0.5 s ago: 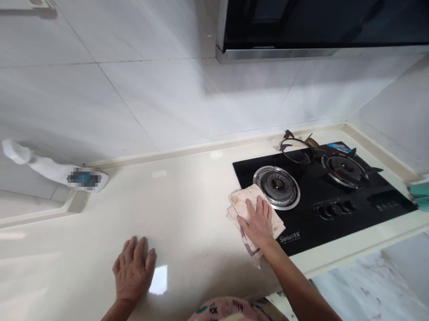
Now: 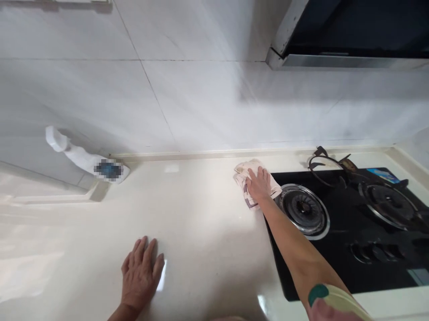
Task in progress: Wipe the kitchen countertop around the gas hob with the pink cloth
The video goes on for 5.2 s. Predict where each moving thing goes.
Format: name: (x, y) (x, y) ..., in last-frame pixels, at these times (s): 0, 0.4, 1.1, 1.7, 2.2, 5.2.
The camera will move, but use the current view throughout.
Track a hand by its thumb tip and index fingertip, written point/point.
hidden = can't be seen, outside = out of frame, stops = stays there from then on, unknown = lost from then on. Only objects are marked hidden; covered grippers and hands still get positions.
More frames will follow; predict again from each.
pink cloth: (255, 183) (251, 182) (287, 177) (280, 170) (203, 184) (242, 222)
right hand: (248, 179)/(250, 170) (245, 179)/(244, 172) (289, 173)/(290, 165) (264, 161)/(274, 161) (190, 190)/(191, 182) unknown

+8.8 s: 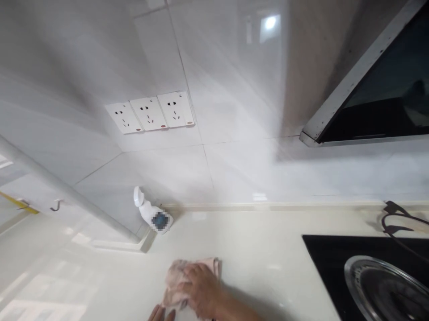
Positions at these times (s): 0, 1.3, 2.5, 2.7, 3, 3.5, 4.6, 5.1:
pink cloth: (190, 282) (226, 230) outside outside (316, 313) (346, 291) outside outside
right hand: (183, 302)/(177, 288) (211, 234)/(212, 224) outside unknown

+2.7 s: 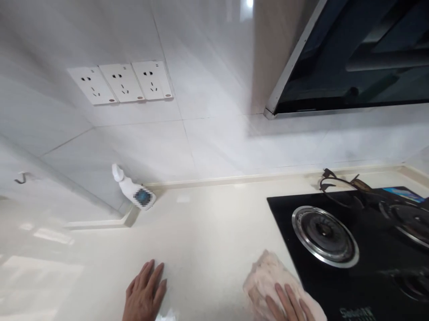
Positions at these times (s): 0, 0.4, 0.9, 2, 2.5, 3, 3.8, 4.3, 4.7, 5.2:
pink cloth: (261, 258) (268, 242) (287, 224) (372, 290) outside outside outside outside outside (276, 262)

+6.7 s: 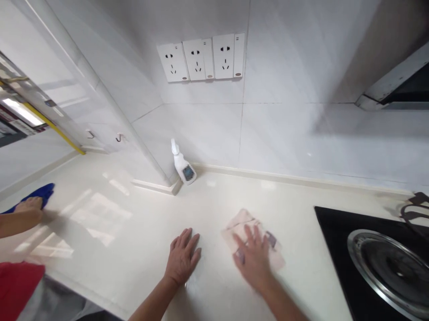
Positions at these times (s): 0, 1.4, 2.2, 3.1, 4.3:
pink cloth: (253, 243) (243, 283) (257, 194) (264, 217) (188, 217)
right hand: (240, 256)/(236, 237) (246, 313)/(234, 283) (244, 191)/(251, 184) (256, 220)/(256, 210) (181, 225)/(178, 217)

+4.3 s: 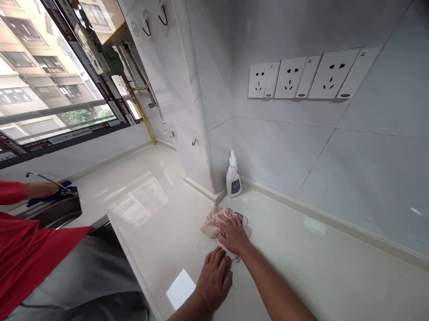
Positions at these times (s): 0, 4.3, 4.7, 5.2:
pink cloth: (226, 229) (170, 280) outside (169, 275)
left hand: (226, 273)/(232, 263) (187, 275)/(182, 264) outside (175, 270)/(175, 251)

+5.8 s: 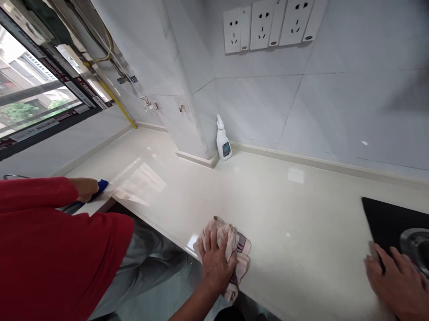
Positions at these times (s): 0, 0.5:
pink cloth: (225, 256) (331, 316)
left hand: (230, 252)/(228, 232) outside/(345, 299)
right hand: (371, 261)/(378, 244) (362, 265)/(358, 250)

